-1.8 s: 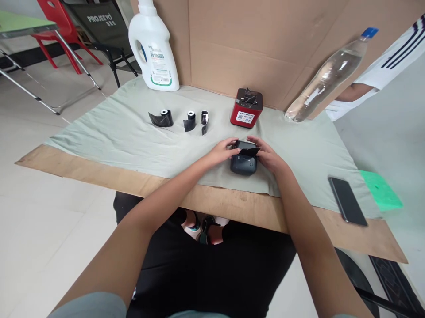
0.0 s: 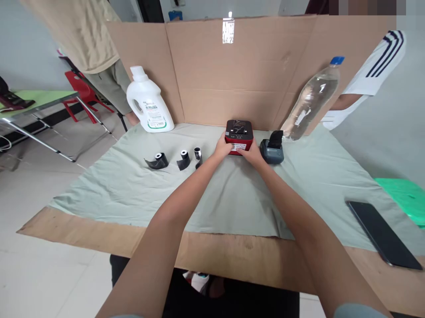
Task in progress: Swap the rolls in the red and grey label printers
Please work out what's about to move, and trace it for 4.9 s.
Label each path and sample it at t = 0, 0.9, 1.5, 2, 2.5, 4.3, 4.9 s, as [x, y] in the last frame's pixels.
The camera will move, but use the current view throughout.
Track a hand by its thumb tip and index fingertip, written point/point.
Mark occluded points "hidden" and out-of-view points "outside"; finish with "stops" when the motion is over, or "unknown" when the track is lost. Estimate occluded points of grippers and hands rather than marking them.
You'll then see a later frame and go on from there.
red label printer: [239, 138] [238, 180] [240, 179] [240, 178] [239, 180] [237, 178] [240, 177]
black marbled label roll: [240, 129] [238, 168] [239, 169] [239, 167] [240, 158] [194, 161] [175, 154]
left hand: [232, 146]/[233, 130] [226, 209]/[219, 173] [215, 191]/[218, 176] [212, 194]/[225, 186] [212, 189]/[216, 181] [207, 153]/[204, 147] [185, 153]/[183, 151]
right hand: [235, 148]/[246, 134] [237, 200]/[250, 179] [243, 200]/[257, 176] [247, 198]/[256, 177] [246, 196]/[255, 175] [243, 196]/[251, 175] [244, 195]/[251, 174]

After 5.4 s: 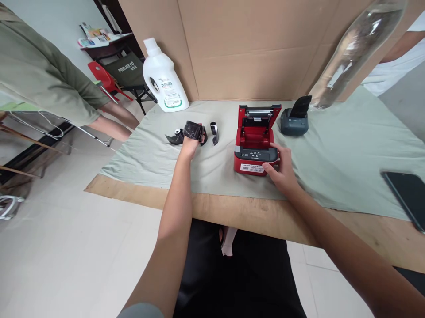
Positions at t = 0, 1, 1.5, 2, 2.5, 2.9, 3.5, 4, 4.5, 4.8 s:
black marbled label roll: [193, 131] [181, 130] [184, 123] [180, 130] [179, 129] [189, 141] hidden hidden [189, 140] [189, 140]
plain black label roll: [203, 136] [203, 136] [203, 136] [203, 136] [203, 136] [203, 136] [203, 136] [206, 121] [236, 141] [238, 142]
left hand: [204, 129]/[201, 125] [182, 121]/[180, 125] [187, 123]/[180, 125] [174, 119]/[177, 123] [189, 127]/[179, 127] [197, 143]/[184, 139] [196, 133]/[194, 127] [211, 124]/[206, 116] [241, 144]/[228, 147] [236, 146]/[227, 147]
right hand: [262, 163]/[269, 144] [262, 163]/[269, 144] [262, 163]/[269, 144] [262, 163]/[269, 144] [262, 164]/[269, 143] [262, 164]/[269, 143] [262, 163]/[269, 144] [264, 164]/[273, 142] [242, 129]/[237, 133] [232, 139]/[231, 124]

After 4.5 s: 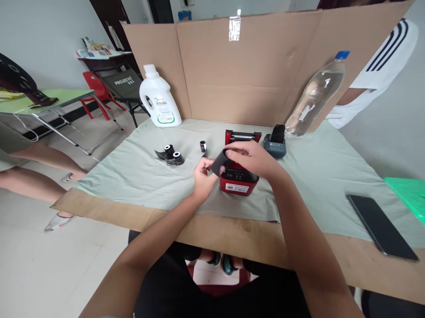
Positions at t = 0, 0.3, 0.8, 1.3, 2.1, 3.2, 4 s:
plain black label roll: [221, 162] [224, 162] [227, 162] [234, 166] [234, 170] [239, 171] [240, 159]
left hand: [225, 165]/[214, 167] [221, 166]/[213, 166] [229, 173]/[221, 164] [232, 175]/[230, 175] [227, 176]/[230, 173] [237, 183]/[236, 181] [226, 167]/[227, 150]
right hand: [226, 152]/[222, 155] [217, 160]/[218, 146] [231, 161]/[225, 160] [239, 162]/[235, 166] [228, 165]/[229, 169] [240, 151]/[240, 157] [242, 164]/[245, 144]

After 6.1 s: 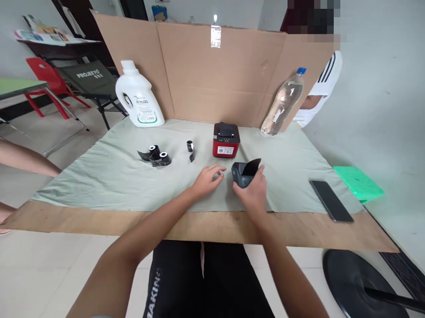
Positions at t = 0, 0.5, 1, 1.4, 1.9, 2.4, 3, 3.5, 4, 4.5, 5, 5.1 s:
grey label printer: [243, 175] [231, 180] [231, 179] [232, 180] [232, 180] [233, 180] [234, 180] [232, 179] [233, 180] [233, 182] stops
thin black label roll: [251, 168] [237, 172] [236, 173] [236, 173] [237, 173] [237, 175] [237, 176] [236, 175] [234, 177] [234, 176] [234, 176] [234, 172]
left hand: [222, 176]/[227, 172] [220, 177]/[223, 176] [221, 177]/[222, 181] [222, 177]/[221, 182] [221, 178]/[221, 182] [221, 177]/[221, 182] [225, 174]/[229, 166] [225, 165]/[227, 162] [223, 166]/[224, 164] [224, 167]/[225, 165] [223, 167]/[224, 163] [221, 163]/[221, 158]
right hand: [235, 182]/[263, 164] [224, 186]/[247, 169] [223, 187]/[245, 171] [223, 187]/[245, 171] [224, 187]/[246, 171] [224, 187]/[247, 170] [223, 188]/[248, 169] [223, 189]/[247, 171] [227, 188]/[240, 177] [237, 174]/[235, 177] [232, 175]/[235, 176] [237, 171]/[237, 171]

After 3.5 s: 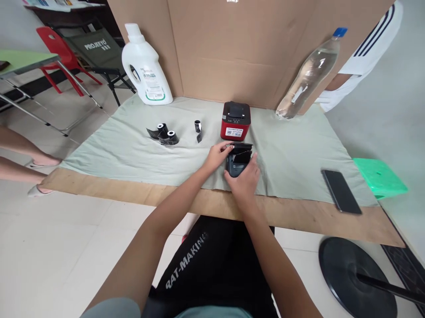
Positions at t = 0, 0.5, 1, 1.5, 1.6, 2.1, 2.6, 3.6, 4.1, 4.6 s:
grey label printer: [238, 161] [239, 161] [239, 164] [239, 165] [238, 165] [238, 166] [238, 166] [238, 166] [238, 166] [233, 167]
black marbled label roll: [171, 138] [171, 138] [171, 138] [171, 138] [171, 138] [171, 138] [171, 138] [171, 138] [168, 139] [211, 127]
thin black label roll: [242, 157] [241, 159] [240, 158] [241, 158] [241, 154] [226, 141] [225, 137] [182, 123] [184, 125] [186, 128]
left hand: [233, 146]/[234, 143] [230, 148]/[232, 146] [231, 148]/[232, 146] [230, 149]/[232, 144] [228, 144]/[229, 139] [226, 139]/[227, 137] [224, 137]/[223, 131] unknown
right hand: [228, 170]/[255, 153] [232, 169]/[246, 160] [244, 156]/[241, 159] [239, 157]/[241, 158] [244, 153]/[244, 153] [227, 141]/[224, 138] [229, 133]/[228, 131] [182, 123]/[181, 117] [171, 136]/[172, 135] [211, 132]/[211, 125]

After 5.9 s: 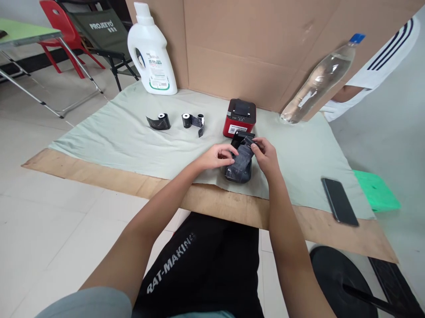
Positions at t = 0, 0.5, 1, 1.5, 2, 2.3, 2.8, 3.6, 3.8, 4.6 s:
grey label printer: [239, 163] [238, 162] [240, 163] [240, 165] [239, 166] [238, 167] [238, 161] [273, 131] stops
red label printer: [240, 118] [240, 118] [240, 118] [240, 118] [240, 118] [240, 118] [240, 118] [240, 118] [240, 118] [239, 138]
black marbled label roll: [243, 156] [239, 158] [245, 151] [246, 150] [243, 153] [241, 156] [242, 155] [279, 125] stops
plain black label roll: [242, 108] [242, 108] [242, 108] [242, 108] [242, 108] [242, 108] [242, 108] [242, 108] [242, 108] [240, 129]
left hand: [237, 163]/[237, 157] [233, 174]/[235, 173] [233, 171]/[237, 164] [237, 156]/[236, 158] [234, 155]/[234, 148] [234, 156]/[234, 149] [236, 158]/[234, 149] [234, 152]/[235, 151] [222, 135]/[223, 128] [224, 153]/[223, 129]
right hand: [249, 145]/[250, 143] [242, 157]/[239, 152] [250, 143]/[255, 135] [245, 147]/[243, 148] [244, 158]/[241, 149] [246, 157]/[248, 152] [228, 169]/[255, 150] [266, 136]/[292, 122] [250, 129]/[262, 116] [229, 156]/[250, 132]

